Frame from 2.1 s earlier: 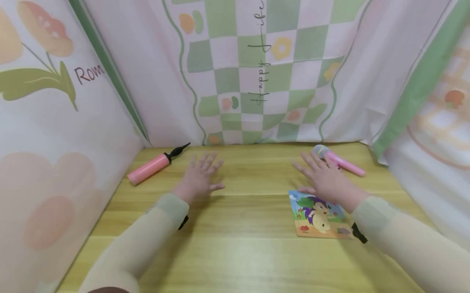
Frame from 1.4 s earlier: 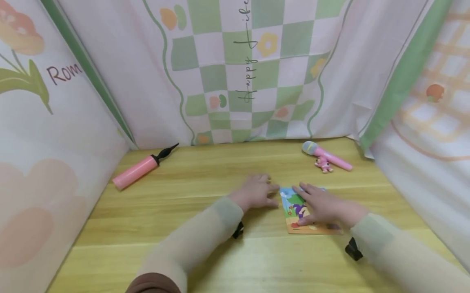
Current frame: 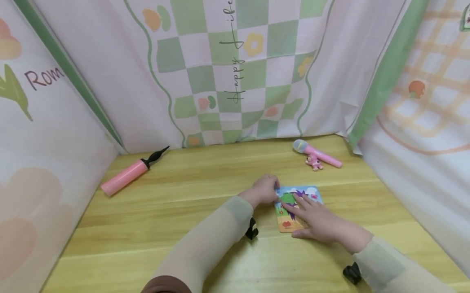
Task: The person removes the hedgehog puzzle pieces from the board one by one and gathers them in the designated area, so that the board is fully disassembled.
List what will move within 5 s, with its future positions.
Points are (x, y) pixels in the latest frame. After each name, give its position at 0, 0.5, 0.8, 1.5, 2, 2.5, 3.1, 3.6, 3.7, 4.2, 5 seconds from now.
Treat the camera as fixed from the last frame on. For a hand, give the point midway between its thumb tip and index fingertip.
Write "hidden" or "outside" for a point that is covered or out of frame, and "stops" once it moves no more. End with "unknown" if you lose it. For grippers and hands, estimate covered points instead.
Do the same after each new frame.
hedgehog puzzle board: (300, 209) (300, 209) (300, 209) (300, 209) (300, 209) (300, 209) (300, 209) (300, 209) (300, 209) (277, 201) (256, 197)
blue and green corner puzzle piece: (284, 196) (284, 195) (280, 191) (191, 176) (182, 180) stops
green and purple edge puzzle piece: (297, 195) (297, 195) (297, 195) (297, 195) (297, 195) (297, 195) (297, 195) (297, 195) (297, 195) (274, 187) (253, 185)
white cloud corner puzzle piece: (311, 194) (311, 194) (311, 194) (311, 194) (311, 194) (311, 194) (311, 194) (311, 194) (311, 194) (288, 186) (268, 182)
purple spikes and grass puzzle piece: (284, 210) (284, 210) (284, 210) (284, 210) (284, 210) (284, 210) (284, 210) (284, 210) (284, 210) (262, 203) (243, 199)
orange corner puzzle piece with red apple: (288, 223) (288, 223) (288, 223) (288, 223) (288, 223) (288, 223) (288, 223) (288, 223) (288, 223) (264, 214) (244, 210)
left hand: (290, 195) (289, 191) (286, 185) (199, 171) (190, 175) (207, 167) (286, 190) (295, 197) (295, 197) (275, 189) (256, 187)

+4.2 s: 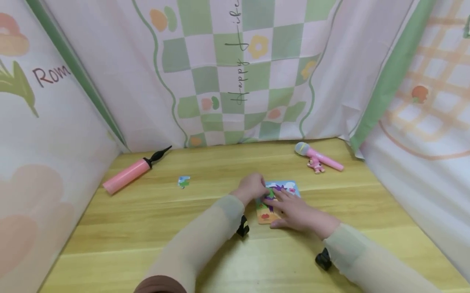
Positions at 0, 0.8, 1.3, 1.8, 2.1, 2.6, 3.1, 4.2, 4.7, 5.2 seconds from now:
hedgehog puzzle board: (279, 203) (258, 198) stops
green and purple edge puzzle piece: (276, 189) (255, 186) (256, 185) (250, 178) (223, 175) (209, 180) stops
white cloud corner puzzle piece: (290, 188) (270, 183) (270, 183) (270, 183) (270, 183) (270, 183) (270, 183) (270, 183) (269, 183) (236, 168)
purple spikes and grass puzzle piece: (264, 204) (245, 200) stops
orange corner puzzle piece with red apple: (266, 216) (246, 211) stops
left hand: (277, 191) (258, 188) (262, 189) (253, 177) (226, 173) (212, 177) (252, 178) (274, 190) (273, 187) (243, 172)
right hand: (276, 212) (263, 207) (264, 208) (264, 207) (264, 207) (264, 208) (264, 207) (271, 215) (271, 216) unknown

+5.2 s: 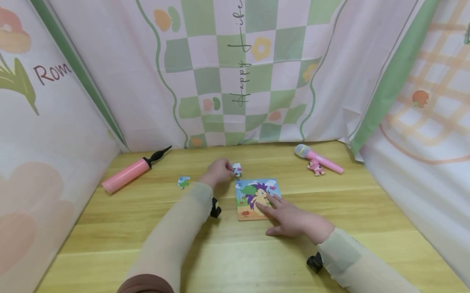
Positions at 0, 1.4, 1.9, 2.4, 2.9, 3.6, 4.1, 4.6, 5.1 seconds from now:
white cloud corner puzzle piece: (236, 169) (228, 175) stops
purple spikes and grass puzzle piece: (246, 200) (246, 200) (246, 200) (247, 200) (247, 197) (223, 184) (179, 199) stops
left hand: (243, 173) (252, 196) (253, 196) (253, 195) (254, 195) (228, 179) (184, 192) (192, 185) (247, 187)

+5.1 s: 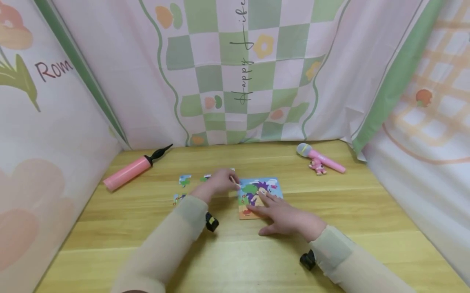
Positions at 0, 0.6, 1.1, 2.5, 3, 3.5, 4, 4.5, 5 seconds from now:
beige hedgehog face puzzle piece: (260, 196) (260, 196) (261, 197) (214, 188) (207, 198) stops
left hand: (249, 186) (267, 196) (267, 196) (220, 181) (213, 191) (214, 188) (259, 189) (278, 197) (280, 197)

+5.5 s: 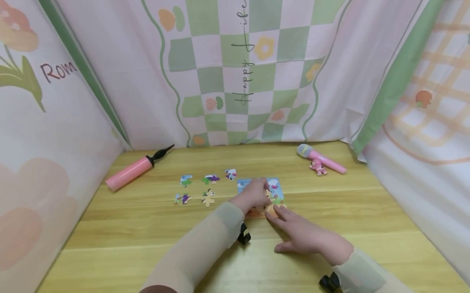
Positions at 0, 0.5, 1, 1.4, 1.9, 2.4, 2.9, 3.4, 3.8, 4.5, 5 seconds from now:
beige and blue edge puzzle piece: (273, 195) (273, 192) (235, 175) (227, 192) stops
orange corner puzzle piece with red apple: (248, 211) (248, 211) (248, 211) (248, 211) (248, 211) (248, 211) (247, 209) (217, 191) (178, 219) (178, 223) (178, 223)
left hand: (280, 196) (280, 188) (242, 172) (231, 185) (243, 188) (257, 207) (255, 203) (223, 186) (185, 211) (191, 208) (255, 204)

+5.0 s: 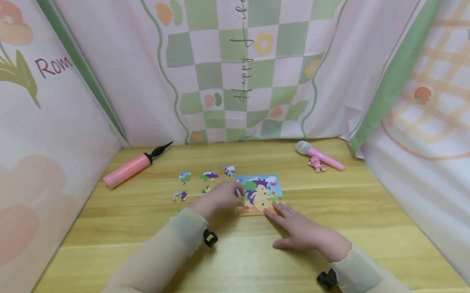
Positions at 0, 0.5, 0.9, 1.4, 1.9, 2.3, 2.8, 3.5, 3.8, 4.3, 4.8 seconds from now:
beige hedgehog belly puzzle piece: (259, 207) (259, 207) (261, 206) (261, 206) (259, 200) (229, 189) (207, 211) (204, 216) stops
left hand: (254, 201) (267, 205) (268, 205) (268, 203) (262, 197) (235, 185) (213, 203) (214, 205) (233, 194) (278, 201) (282, 204)

